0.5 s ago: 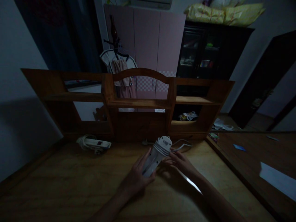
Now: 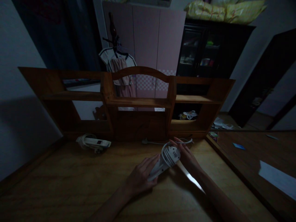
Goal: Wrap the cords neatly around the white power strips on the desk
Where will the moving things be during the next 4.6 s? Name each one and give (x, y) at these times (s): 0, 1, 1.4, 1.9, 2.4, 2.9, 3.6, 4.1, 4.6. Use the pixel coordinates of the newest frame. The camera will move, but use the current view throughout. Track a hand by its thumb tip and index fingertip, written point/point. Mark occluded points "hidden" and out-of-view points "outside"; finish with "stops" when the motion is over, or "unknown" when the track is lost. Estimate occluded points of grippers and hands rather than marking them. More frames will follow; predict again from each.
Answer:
white power strip with blue sockets and grey cord: (164, 163) (153, 153) (152, 152) (157, 158) (151, 156) (143, 158) (148, 181) (148, 183) (146, 187)
left hand: (154, 176)/(161, 157) (150, 166)/(146, 146) (150, 165)/(145, 147) (154, 171)/(150, 147) (150, 161)/(144, 145) (143, 155)/(147, 156) (155, 168)/(156, 168) (152, 167)/(159, 177) unknown
right hand: (181, 144)/(176, 138) (187, 142)/(183, 138) (169, 156)/(163, 158) (180, 146)/(175, 145) (182, 145)/(177, 142) (173, 155)/(169, 146) (167, 161)/(172, 143) (189, 143)/(190, 139) (189, 154)/(186, 156)

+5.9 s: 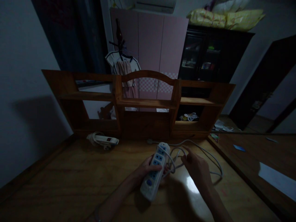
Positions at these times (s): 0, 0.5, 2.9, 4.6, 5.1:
white power strip with blue sockets and grey cord: (155, 171) (149, 164) (138, 159) (166, 189) (158, 187)
left hand: (162, 167)/(164, 160) (153, 154)/(156, 157) (139, 146)/(149, 149) (160, 162)/(170, 172) (165, 174)/(169, 165)
right hand: (184, 157)/(183, 147) (187, 170)/(188, 177) (173, 178)/(171, 165) (187, 155)/(190, 155) (173, 155)/(178, 158)

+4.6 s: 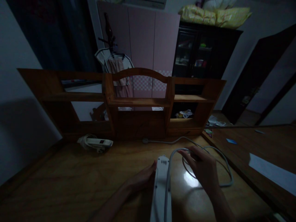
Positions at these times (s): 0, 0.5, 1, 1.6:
white power strip with blue sockets and grey cord: (161, 189) (154, 188) (152, 189) (151, 187)
left hand: (156, 161)/(166, 171) (161, 174)/(164, 164) (159, 167)/(166, 170) (159, 168)/(165, 172)
right hand: (181, 153)/(185, 153) (168, 154)/(172, 156) (171, 151)/(168, 149) (167, 151)/(164, 151)

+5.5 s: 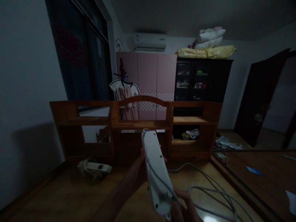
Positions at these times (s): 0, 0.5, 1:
white power strip with blue sockets and grey cord: (157, 172) (156, 176) (150, 205)
left hand: (144, 149)/(159, 147) (142, 152)/(158, 151) (120, 166)/(137, 184)

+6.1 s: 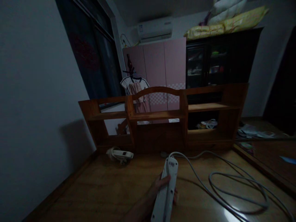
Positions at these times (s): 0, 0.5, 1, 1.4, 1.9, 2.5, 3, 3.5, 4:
white power strip with blue sockets and grey cord: (165, 190) (165, 197) (169, 194) (166, 193) (166, 195) (169, 198) (167, 194) (167, 195) (166, 197)
left hand: (168, 175)/(174, 181) (171, 179)/(175, 182) (175, 186)/(180, 185) (170, 176)/(177, 182) (172, 178)/(177, 181) (176, 182)/(181, 184) (172, 174)/(175, 175) (169, 171)/(180, 179) (171, 176)/(176, 183)

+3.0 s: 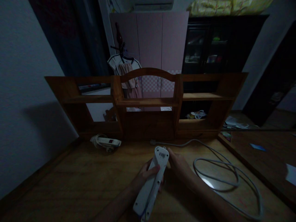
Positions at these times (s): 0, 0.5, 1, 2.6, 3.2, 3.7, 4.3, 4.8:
white power strip with blue sockets and grey cord: (152, 183) (152, 184) (150, 186) (135, 161) (143, 148) (156, 163) (136, 159) (134, 160)
left hand: (159, 164)/(162, 164) (156, 161)/(166, 169) (158, 166)/(163, 172) (139, 146)/(137, 141) (145, 151)/(140, 143) (151, 170)/(153, 157) (136, 145)/(139, 146) (137, 145)/(139, 146)
right hand: (168, 157)/(164, 155) (168, 160)/(165, 152) (173, 153)/(169, 150) (162, 151)/(156, 150) (154, 152)/(158, 157) (158, 150)/(156, 150) (150, 140)/(151, 142) (161, 142)/(161, 146)

